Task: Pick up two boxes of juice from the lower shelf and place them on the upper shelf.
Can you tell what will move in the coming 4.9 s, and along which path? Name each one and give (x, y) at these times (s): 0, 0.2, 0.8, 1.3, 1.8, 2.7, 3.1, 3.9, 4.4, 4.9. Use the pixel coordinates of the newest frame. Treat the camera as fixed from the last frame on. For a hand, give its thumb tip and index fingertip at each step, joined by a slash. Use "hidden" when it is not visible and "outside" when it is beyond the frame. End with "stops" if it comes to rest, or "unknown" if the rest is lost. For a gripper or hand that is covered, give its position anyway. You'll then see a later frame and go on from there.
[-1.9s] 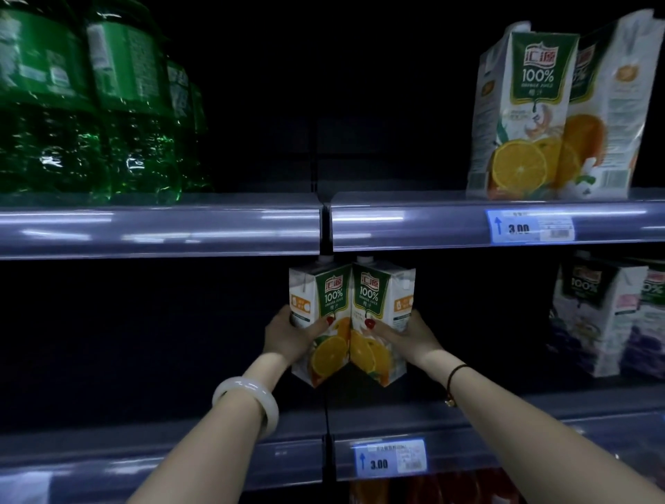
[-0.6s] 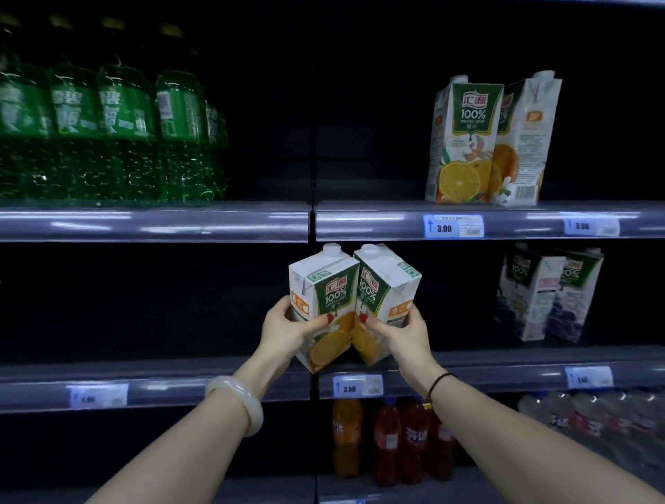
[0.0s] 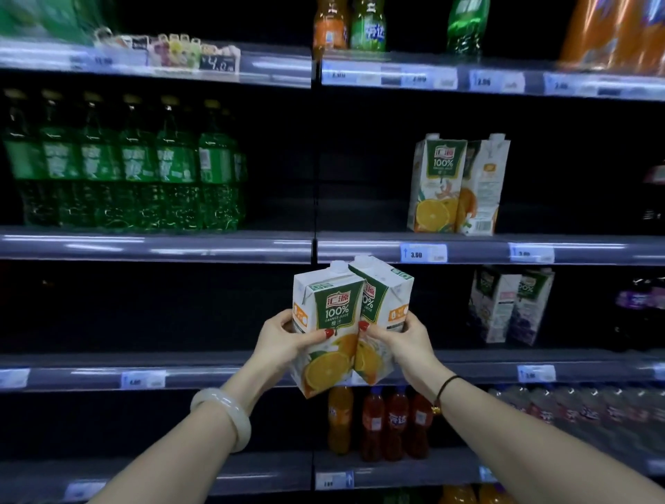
orange juice carton: (326, 330) (319, 324) (326, 234) (347, 172) (345, 177) (342, 191) (338, 185) stops
orange juice carton: (380, 317) (385, 308) (407, 219) (412, 159) (396, 168) (385, 188) stops
left hand: (329, 336)/(317, 319) (325, 326)/(310, 309) (330, 234)/(315, 217) (351, 169)/(336, 159) (348, 173)/(335, 165) (344, 186)/(328, 185) (335, 199)/(323, 199) (490, 321)/(476, 326) (545, 342)/(533, 343) (531, 319)/(520, 315)
right hand: (361, 329)/(375, 316) (364, 320)/(381, 306) (382, 230)/(402, 215) (391, 171)/(409, 157) (380, 174)/(395, 167) (383, 195)/(395, 201) (394, 204)/(402, 213) (550, 327)/(551, 328) (605, 356)/(604, 351) (579, 324)/(581, 319)

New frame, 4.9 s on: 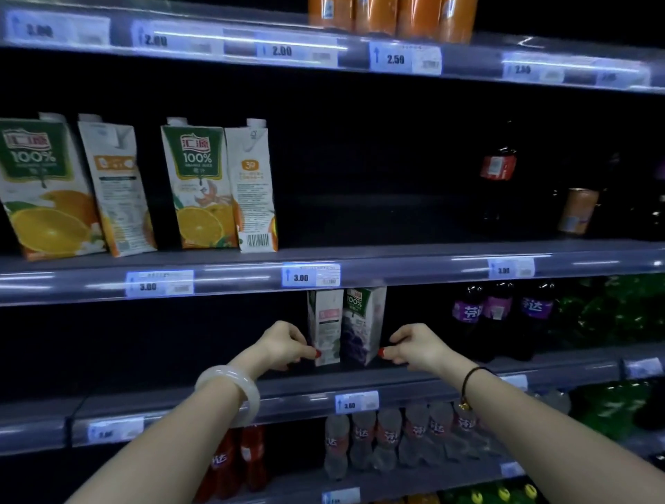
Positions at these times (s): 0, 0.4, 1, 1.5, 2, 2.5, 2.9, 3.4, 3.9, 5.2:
grape juice carton: (325, 326) (325, 326) (326, 324) (324, 323) (328, 336) (321, 338) (308, 365) (305, 440) outside hidden
grape juice carton: (364, 325) (364, 325) (365, 321) (365, 321) (368, 333) (366, 337) (367, 359) (381, 414) outside hidden
left hand: (320, 353)/(308, 348) (327, 343)/(310, 331) (332, 336)/(308, 308) (334, 340)/(310, 309) (342, 358)/(315, 329) (336, 356)/(307, 327) (328, 385)/(295, 356) (335, 476)/(274, 422) outside unknown
right hand: (379, 354)/(390, 345) (374, 343)/(386, 332) (356, 335)/(366, 319) (356, 337)/(368, 315) (361, 352)/(372, 329) (358, 357)/(375, 335) (361, 382)/(379, 356) (370, 448)/(387, 402) outside unknown

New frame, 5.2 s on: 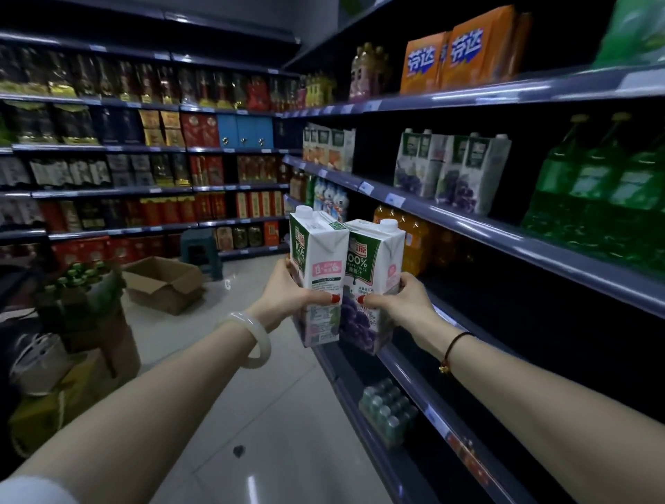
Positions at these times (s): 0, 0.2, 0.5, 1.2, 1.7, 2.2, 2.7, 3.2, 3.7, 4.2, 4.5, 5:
grape juice carton: (318, 276) (302, 251) (286, 221) (332, 164) (350, 145) (367, 149) (379, 160) stops
grape juice carton: (371, 286) (344, 257) (317, 228) (351, 167) (363, 148) (378, 153) (390, 161) stops
left hand: (334, 303)/(309, 272) (314, 271)/(296, 248) (294, 234)/(280, 215) (334, 173)/(328, 159) (350, 156)/(347, 141) (365, 159)/(366, 145) (378, 164)/(380, 159) (375, 162)/(378, 156) (365, 171)/(364, 165) (333, 184)/(335, 182) (313, 184)/(314, 185) (307, 167)/(305, 164)
right hand: (359, 299)/(380, 278) (335, 269)/(351, 253) (309, 235)/(325, 225) (344, 174)/(357, 167) (357, 157)/(370, 148) (372, 160)/(385, 153) (383, 163)/(398, 163) (384, 164)/(395, 163) (374, 172)/(383, 174) (342, 186)/(353, 186) (321, 190)/(331, 189) (316, 172)/(323, 172)

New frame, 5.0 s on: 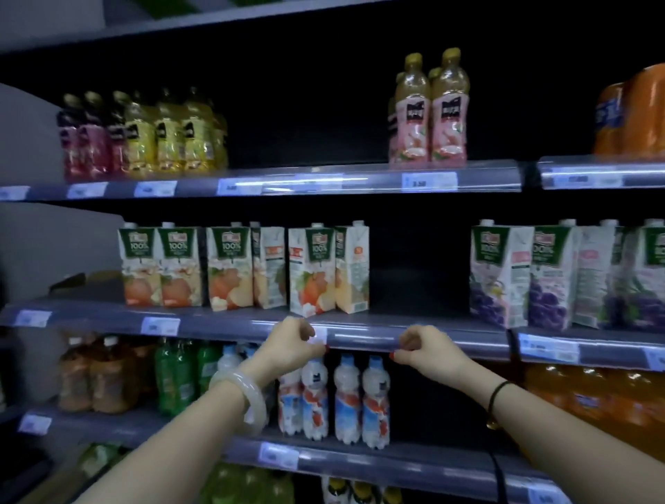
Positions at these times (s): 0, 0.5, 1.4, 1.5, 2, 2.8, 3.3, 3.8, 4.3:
apple juice carton: (312, 270) (312, 270) (312, 272) (311, 271) (314, 272) (356, 276) (356, 275) (330, 274) (332, 276)
apple juice carton: (352, 268) (352, 268) (352, 269) (352, 270) (359, 270) (405, 274) (403, 272) (376, 273) (377, 274)
left hand: (326, 345)/(312, 339) (305, 302)/(294, 289) (318, 282)/(307, 271) (319, 281)/(308, 271) (315, 280)/(312, 270) (351, 285)/(352, 274) (351, 281)/(351, 273) (324, 282)/(332, 279) (325, 285)/(332, 277)
right hand: (391, 354)/(398, 343) (349, 306)/(354, 297) (343, 277)/(356, 268) (343, 277)/(357, 268) (356, 282)/(365, 270) (409, 284)/(415, 270) (413, 283)/(411, 267) (390, 286)/(380, 276) (384, 291)/(383, 280)

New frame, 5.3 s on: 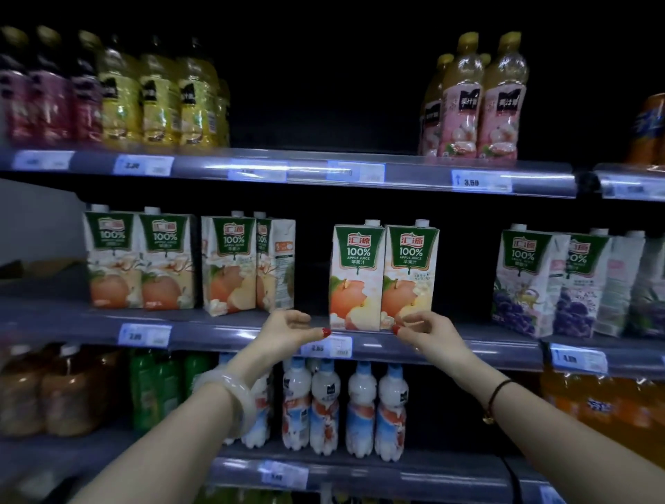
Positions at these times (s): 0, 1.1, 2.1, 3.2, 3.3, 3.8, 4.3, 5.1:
apple juice carton: (229, 265) (229, 265) (220, 268) (227, 270) (228, 269) (248, 271) stops
apple juice carton: (275, 263) (275, 263) (278, 271) (285, 272) (284, 272) (305, 276) (305, 275) (299, 273)
left hand: (324, 332)/(309, 319) (222, 282)/(205, 267) (218, 281)/(223, 274) (221, 279)/(220, 268) (221, 276)/(225, 267) (244, 279)/(250, 272) (249, 281)/(248, 273) (240, 296)/(237, 285)
right hand: (393, 329)/(400, 322) (266, 280)/(295, 271) (280, 283)/(289, 274) (285, 275)/(291, 278) (285, 274)/(291, 279) (308, 272)/(308, 278) (308, 271)/(309, 276) (302, 292)/(318, 284)

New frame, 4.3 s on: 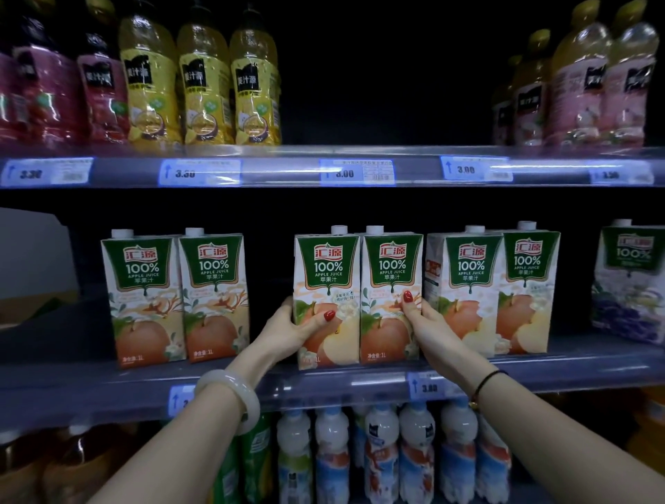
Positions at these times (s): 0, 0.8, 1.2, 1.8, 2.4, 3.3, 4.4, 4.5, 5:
apple juice carton: (144, 300) (144, 300) (144, 300) (144, 300) (157, 300) (171, 306) stops
apple juice carton: (214, 296) (214, 296) (214, 296) (214, 296) (215, 297) (247, 304) (241, 303) stops
left hand: (332, 313)/(315, 301) (324, 333)/(308, 318) (260, 347)/(253, 343) (127, 355)/(120, 341) (158, 302)/(146, 297) (172, 307)/(178, 301) (174, 348)/(163, 329) (176, 362)/(164, 342) (353, 425)/(341, 433)
right hand: (400, 293)/(391, 297) (407, 321)/(412, 307) (362, 324)/(370, 329) (224, 330)/(256, 318) (215, 295)/(232, 294) (249, 300)/(270, 305) (275, 353)/(284, 353) (284, 370)/(291, 370) (435, 436)/(453, 445)

